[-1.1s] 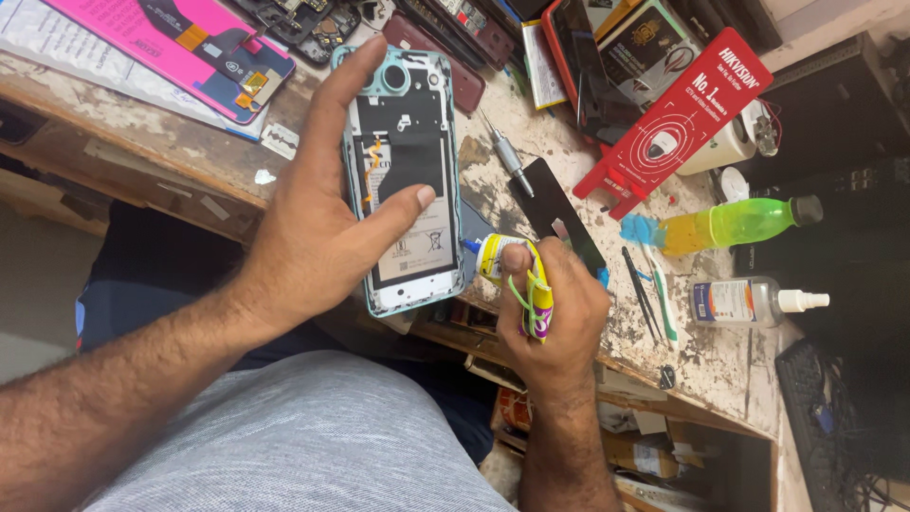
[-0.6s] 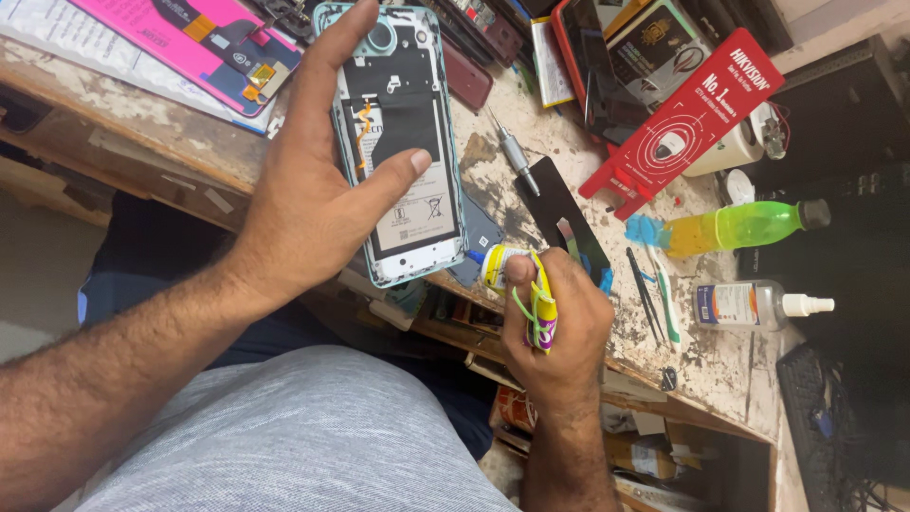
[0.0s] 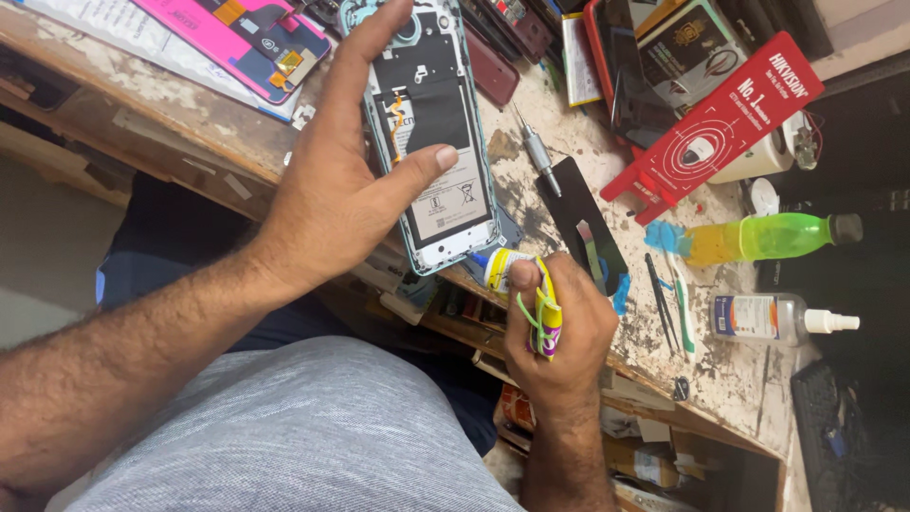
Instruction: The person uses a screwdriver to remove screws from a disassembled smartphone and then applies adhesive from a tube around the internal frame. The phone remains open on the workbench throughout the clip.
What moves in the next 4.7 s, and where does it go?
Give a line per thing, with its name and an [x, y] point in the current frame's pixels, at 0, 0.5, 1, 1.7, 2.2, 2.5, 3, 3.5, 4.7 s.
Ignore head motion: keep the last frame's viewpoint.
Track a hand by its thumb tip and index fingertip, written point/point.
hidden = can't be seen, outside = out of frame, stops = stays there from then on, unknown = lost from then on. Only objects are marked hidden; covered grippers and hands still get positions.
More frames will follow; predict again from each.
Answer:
open teal smartphone: [429, 134] [429, 134] [430, 134] [438, 161] [446, 194] [449, 212] [450, 245] [451, 255] [458, 258]
yellow adhesive tube with blue nozzle: [523, 279] [528, 275] [499, 291] [482, 271] [481, 252] [483, 239] [490, 217] [501, 190] [541, 183]
left hand: [443, 159]/[396, 14] [441, 158]/[396, 13] [427, 123]/[401, 11] [369, 153]/[360, 26] [381, 195]/[379, 57] [390, 221]/[386, 74] [409, 255]/[403, 105] [452, 281]/[411, 116] [452, 292]/[417, 124]
right hand: [517, 262]/[534, 289] [524, 264]/[534, 287] [492, 280]/[503, 284] [470, 253]/[484, 268] [471, 239]/[485, 250] [475, 224]/[490, 236] [480, 198]/[499, 216] [492, 168]/[513, 191] [535, 162]/[554, 193]

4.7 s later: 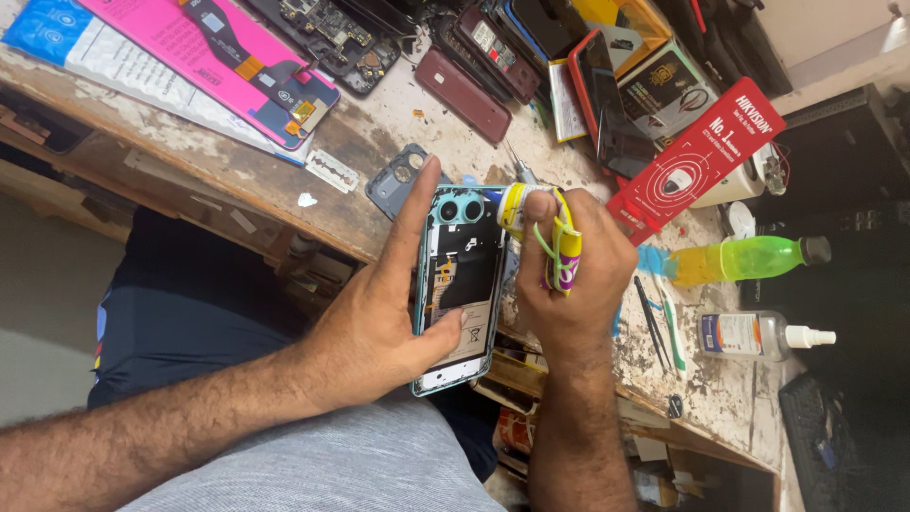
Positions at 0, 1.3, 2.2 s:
open teal smartphone: [461, 287] [373, 282] [236, 214]
yellow adhesive tube with blue nozzle: [537, 215] [421, 246] [206, 183]
left hand: [455, 319]/[421, 163] [377, 324]/[393, 286] [194, 252]/[211, 244]
right hand: [531, 196]/[549, 223] [421, 300]/[421, 258] [557, 306]/[561, 297]

